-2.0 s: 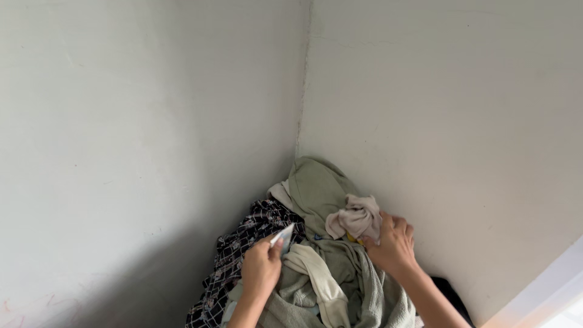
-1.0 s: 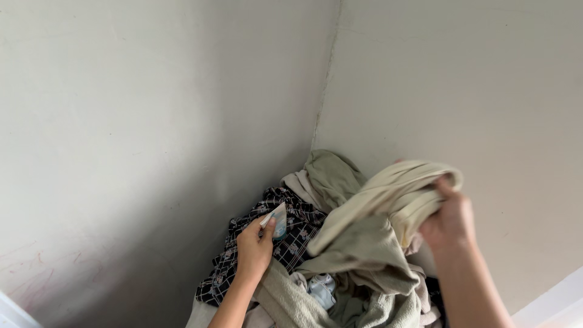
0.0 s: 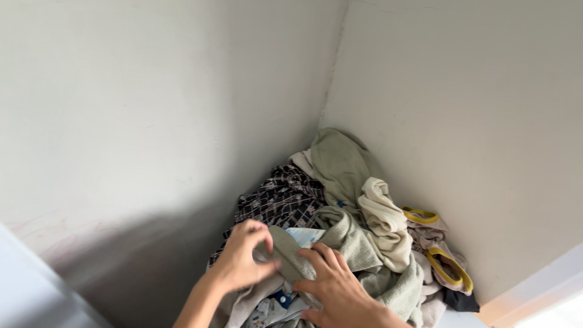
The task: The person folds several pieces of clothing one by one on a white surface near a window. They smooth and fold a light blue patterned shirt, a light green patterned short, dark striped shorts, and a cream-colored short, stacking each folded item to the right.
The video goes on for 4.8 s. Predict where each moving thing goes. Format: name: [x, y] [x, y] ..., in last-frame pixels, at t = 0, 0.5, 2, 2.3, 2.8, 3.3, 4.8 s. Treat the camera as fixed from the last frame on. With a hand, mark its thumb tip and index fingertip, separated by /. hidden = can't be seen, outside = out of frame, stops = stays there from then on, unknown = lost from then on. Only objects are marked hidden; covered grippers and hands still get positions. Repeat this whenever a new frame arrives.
light blue patterned shirt with navy collar: [278, 308] [297, 275] [556, 298] outside outside outside outside
sage green fleece garment: [351, 260] [355, 284] [323, 284] stops
left hand: [280, 267]/[269, 252] [279, 263]/[270, 255] [377, 279]/[377, 270] outside [538, 305]/[532, 322] outside outside
right hand: [308, 310]/[295, 282] [339, 259]/[318, 231] outside outside outside outside outside

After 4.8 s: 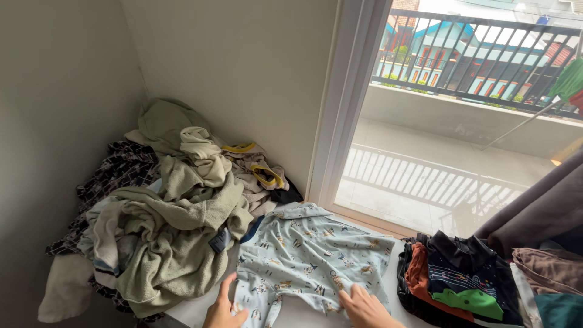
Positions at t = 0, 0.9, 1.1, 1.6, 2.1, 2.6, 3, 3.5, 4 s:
light blue patterned shirt with navy collar: [310, 260] [326, 267] [321, 266] [335, 256] [327, 256] [321, 263] [320, 266] [317, 271] [315, 275]
left hand: [244, 311]/[235, 280] [298, 282]/[293, 250] [282, 275]/[272, 244] [303, 251]/[294, 219] [297, 243]/[291, 215] [289, 240]/[291, 227] [281, 272]/[276, 241] [300, 294]/[297, 261] outside/[245, 312]
right hand: [347, 313]/[344, 301] [312, 290]/[320, 263] [356, 279]/[371, 259] [308, 253]/[315, 234] [314, 245]/[325, 227] [355, 254]/[373, 236] [347, 286]/[362, 261] [315, 300]/[326, 272] outside

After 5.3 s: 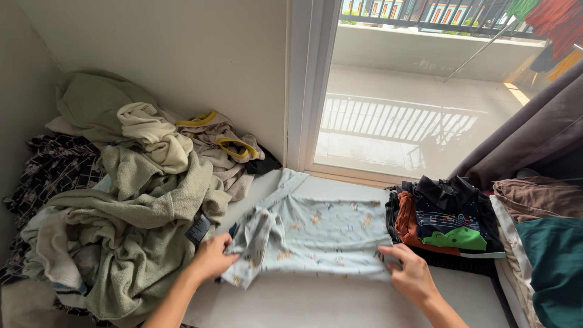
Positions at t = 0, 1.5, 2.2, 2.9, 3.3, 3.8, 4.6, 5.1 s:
light blue patterned shirt with navy collar: [314, 237] [313, 254] [310, 254] [308, 254] [309, 251] [311, 255] [305, 245] [296, 259]
left hand: [239, 257]/[231, 250] [237, 278]/[236, 268] [243, 263]/[255, 247] [275, 270]/[271, 241] [267, 262]/[259, 233] [255, 224]/[256, 209] [251, 193]/[250, 194] [251, 239]/[250, 233]
right hand: [391, 266]/[381, 249] [368, 240]/[367, 225] [341, 259]/[337, 238] [325, 266]/[333, 238] [356, 264]/[366, 236] [370, 222]/[364, 207] [378, 219]/[376, 215] [340, 226]/[322, 217]

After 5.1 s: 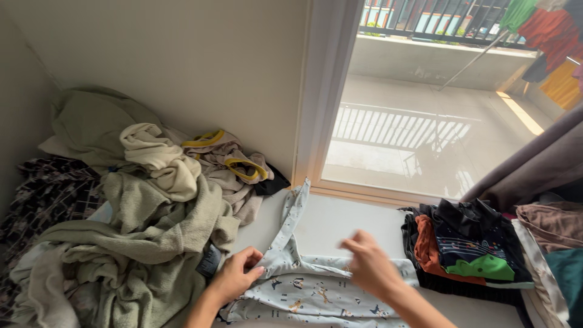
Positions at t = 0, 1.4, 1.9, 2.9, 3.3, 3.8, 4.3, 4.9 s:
light blue patterned shirt with navy collar: [310, 292] [320, 296] [322, 296] [326, 296] [323, 303] [324, 294] stops
left hand: [262, 270]/[261, 263] [243, 260]/[254, 252] [241, 255]/[249, 242] [257, 297]/[262, 297] [257, 291]/[258, 285] [276, 260]/[271, 252] [279, 262]/[269, 245] [322, 291]/[315, 256]
right hand: [359, 257]/[338, 246] [382, 294]/[376, 284] [379, 303]/[373, 295] outside [358, 284]/[358, 281] [381, 282]/[375, 269] [389, 297]/[385, 278] [346, 291]/[355, 260]

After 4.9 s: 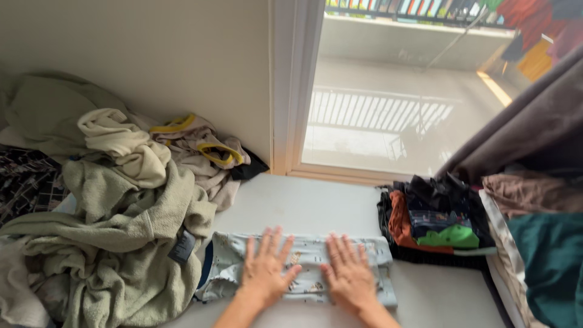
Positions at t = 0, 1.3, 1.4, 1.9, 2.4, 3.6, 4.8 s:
light blue patterned shirt with navy collar: [301, 269] [287, 272] [286, 273] [283, 273] [290, 272] [296, 253] [427, 235]
left hand: [298, 267]/[290, 234] [295, 272]/[284, 237] [276, 273]/[267, 240] [272, 276]/[268, 246] [277, 278]/[271, 245] [278, 254]/[278, 235] [392, 235]/[380, 216]
right hand: [322, 266]/[330, 237] [308, 272]/[317, 254] [308, 273]/[307, 258] [301, 276]/[302, 248] [331, 271]/[347, 259] [312, 272]/[308, 248] [442, 224]/[450, 219]

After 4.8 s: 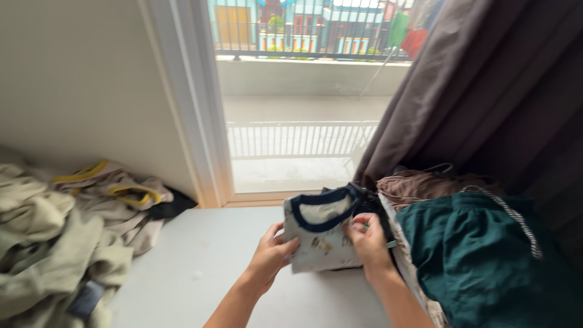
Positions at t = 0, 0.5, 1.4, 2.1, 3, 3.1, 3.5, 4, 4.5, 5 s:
light blue patterned shirt with navy collar: [321, 232] [351, 210] [349, 217] [342, 202] stops
sage green fleece garment: [50, 269] [50, 269] [50, 269] [50, 269] [24, 283] [32, 276] [19, 214] [3, 253] outside outside
pale green patterned shorts: hidden hidden hidden outside outside outside outside outside outside [110, 256]
left hand: [298, 238]/[293, 224] [331, 216]/[313, 188] [346, 218]/[335, 191] [175, 260]/[156, 230] outside outside outside outside outside [113, 226]/[110, 222]
right hand: [345, 222]/[353, 217] [372, 208]/[375, 196] [367, 207]/[372, 190] [245, 220]/[237, 212] [52, 284]/[35, 247] [59, 259]/[54, 234] [37, 114]/[56, 98] [46, 218]/[1, 197] outside [162, 189]/[156, 195]

